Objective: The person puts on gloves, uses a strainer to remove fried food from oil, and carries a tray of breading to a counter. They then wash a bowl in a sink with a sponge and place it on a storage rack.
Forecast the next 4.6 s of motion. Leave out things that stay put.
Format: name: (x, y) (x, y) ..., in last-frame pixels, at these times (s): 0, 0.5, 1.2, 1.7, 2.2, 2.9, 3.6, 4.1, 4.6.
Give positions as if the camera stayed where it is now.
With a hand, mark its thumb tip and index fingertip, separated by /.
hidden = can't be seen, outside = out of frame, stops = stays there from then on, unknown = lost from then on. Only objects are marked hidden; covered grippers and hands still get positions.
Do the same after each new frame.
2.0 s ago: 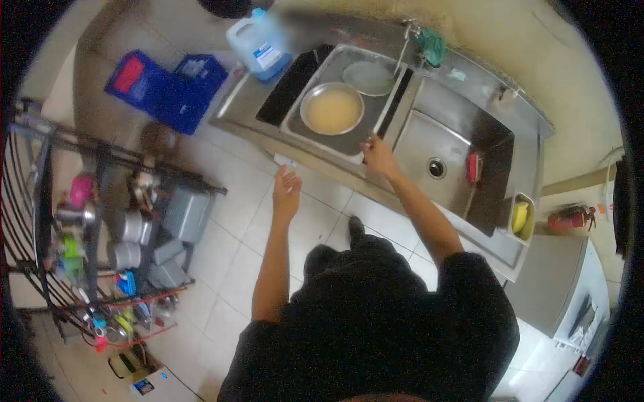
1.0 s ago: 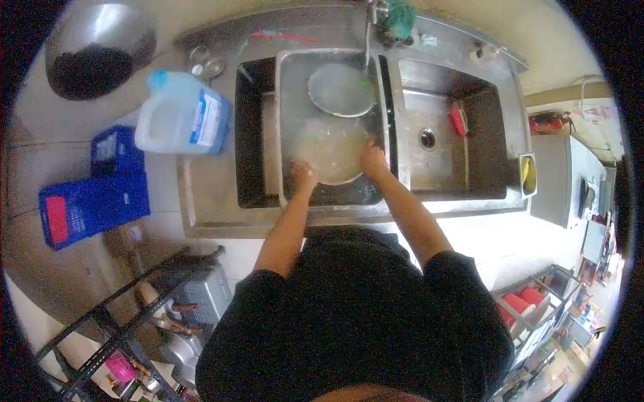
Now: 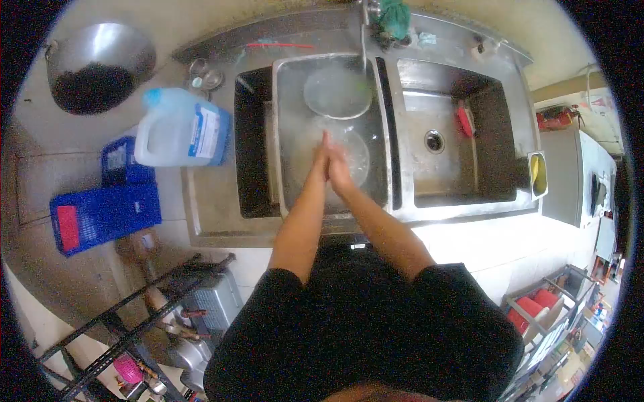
stainless steel bowl: (340, 157) (340, 157) (328, 171) (331, 159) (330, 158) (328, 157) (446, 132) (478, 110) (458, 143)
left hand: (325, 147)/(323, 144) (339, 156)/(333, 140) (319, 160)/(311, 162) (303, 158)/(290, 148) (310, 170)/(295, 157) (304, 173)/(292, 161) (423, 141)/(412, 124) (460, 130)/(461, 116) (446, 151)/(430, 140)
right hand: (327, 149)/(327, 143) (314, 158)/(339, 149) (333, 140)/(336, 140) (377, 9)/(383, 5) (397, 73)/(388, 76) (381, 180)/(379, 174) (479, 213)/(475, 205) (497, 185)/(493, 180) (413, 53)/(406, 52)

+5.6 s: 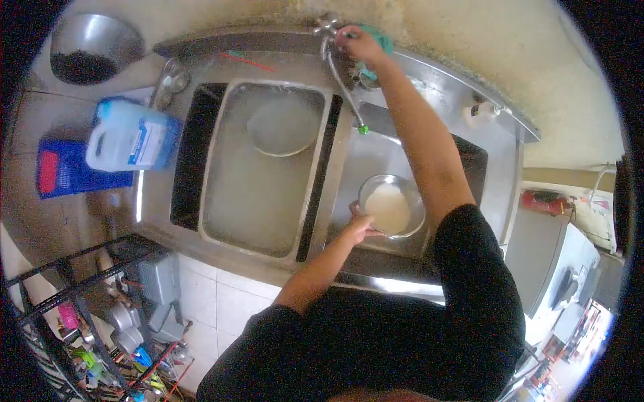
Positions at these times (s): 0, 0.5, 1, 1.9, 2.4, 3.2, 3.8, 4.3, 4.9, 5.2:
stainless steel bowl: (391, 205) (385, 201) (383, 167) (373, 186) (377, 184) (381, 202) (392, 184) (395, 195) (382, 187) (402, 182)
left hand: (376, 218)/(362, 202) (366, 209)/(360, 208) (364, 183)/(347, 176) (356, 192)/(346, 183) (359, 190)/(347, 181) (348, 205)/(346, 205) (366, 172)/(361, 173) (381, 171)/(368, 169) (355, 172)/(342, 169) (366, 154)/(374, 159)
right hand: (338, 44)/(339, 41) (376, 143)/(380, 143) (411, 174)/(415, 166) (397, 197)/(399, 194) (398, 198)/(403, 196) (408, 203)/(411, 193) (416, 198)/(424, 189) (422, 212)/(429, 200) (410, 197)/(415, 189) (430, 203)/(430, 195)

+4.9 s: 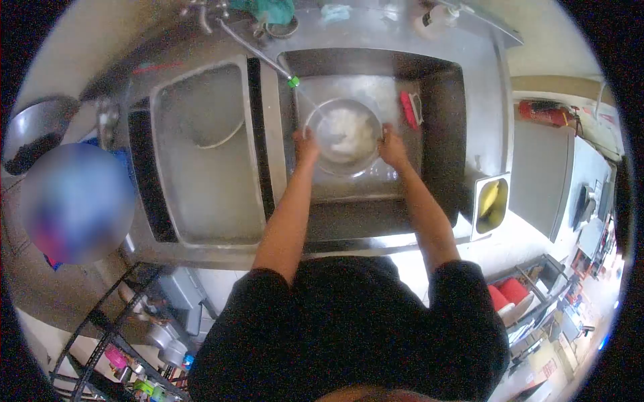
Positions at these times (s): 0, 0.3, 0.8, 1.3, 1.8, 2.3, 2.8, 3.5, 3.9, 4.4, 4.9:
stainless steel bowl: (344, 135) (362, 124) (351, 142) (344, 153) (339, 140) (356, 159) (349, 151) (377, 145) (392, 151) (378, 146) (372, 144)
yellow sponge: (489, 198) (489, 198) (489, 198) (489, 198) (489, 198) (498, 198) (527, 166) (492, 127) stops
red scouring sponge: hidden hidden hidden hidden hidden (499, 210) (499, 210) (504, 205) (395, 152) (348, 135) (344, 140)
left hand: (310, 128)/(297, 128) (316, 104)/(329, 105) (326, 123)/(329, 131) (324, 161)/(330, 162) (324, 150)/(323, 144) (334, 173)/(324, 145) (329, 164)/(322, 144) (352, 158)/(362, 126) (367, 153)/(351, 135) (350, 147)/(343, 128) (346, 144)/(337, 125)
right hand: (378, 137)/(382, 127) (398, 142)/(395, 133) (372, 112)/(371, 106) (305, 99)/(306, 97) (408, 146)/(407, 131) (511, 203)/(513, 201) (536, 178)/(541, 168) (501, 207)/(501, 205) (394, 159)/(401, 153) (345, 148)/(342, 137) (347, 153)/(342, 141)

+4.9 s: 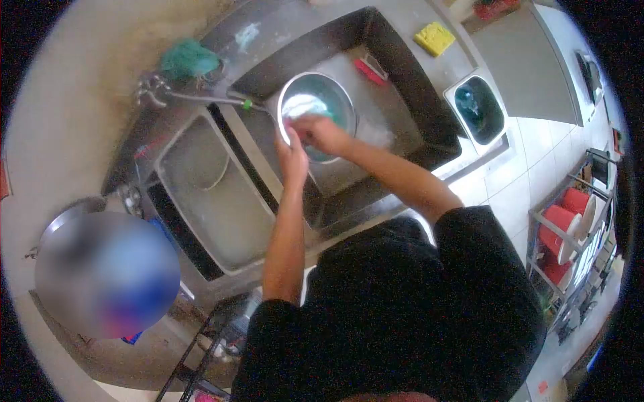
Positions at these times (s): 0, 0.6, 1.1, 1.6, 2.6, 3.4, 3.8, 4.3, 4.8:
stainless steel bowl: (317, 116) (315, 119) (310, 119) (334, 117) (311, 133) (291, 120) (316, 129) (315, 118) (324, 144)
red scouring sponge: (299, 126) (292, 125) (320, 142) (322, 74) (303, 84) (297, 150) (307, 101) (319, 89) (300, 117)
left hand: (291, 127)/(283, 117) (289, 125)/(283, 115) (279, 112)/(279, 108) (309, 124)/(299, 105) (282, 137)/(276, 103) (270, 113)/(265, 94) (289, 119)/(284, 104) (284, 114)/(280, 106) (287, 118)/(285, 116)
right hand: (309, 135)/(299, 128) (298, 136)/(291, 127) (319, 149)/(324, 144) (318, 90)/(326, 76) (305, 96)/(298, 82) (304, 150)/(299, 146) (318, 113)/(309, 104) (319, 100)/(323, 92) (324, 131)/(311, 128)

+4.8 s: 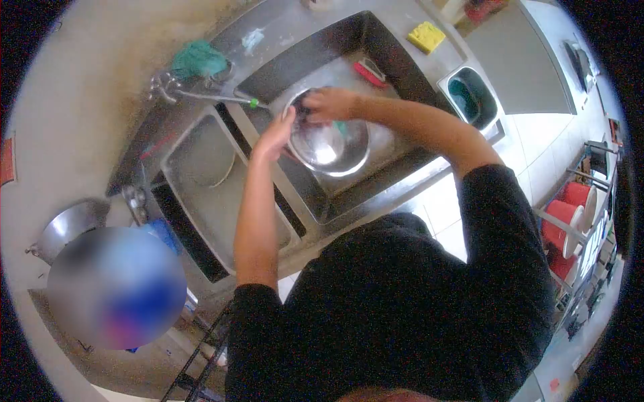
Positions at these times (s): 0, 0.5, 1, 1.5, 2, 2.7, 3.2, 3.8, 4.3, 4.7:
stainless steel bowl: (328, 134) (311, 100) (320, 116) (331, 130) (330, 131) (320, 124) (320, 132) (323, 129) (325, 141) (298, 139)
red scouring sponge: (305, 110) (303, 127) (335, 143) (341, 105) (332, 142) (334, 95) (321, 99) (347, 83) (365, 104) (296, 121)
left hand: (293, 108)/(290, 109) (285, 113)/(278, 109) (278, 113)/(286, 111) (296, 120)/(296, 115) (288, 125)/(298, 122) (277, 98)/(295, 120) (270, 114)/(287, 133) (270, 121)/(285, 130) (278, 131)/(295, 126) (271, 132)/(286, 121)
right hand: (328, 124)/(315, 120) (309, 140)/(294, 127) (349, 152)/(324, 145) (362, 141)/(335, 123) (339, 160)/(332, 145) (335, 98)/(340, 94) (317, 103)/(331, 105) (338, 81)/(336, 78) (371, 102)/(362, 106) (302, 127)/(312, 123)

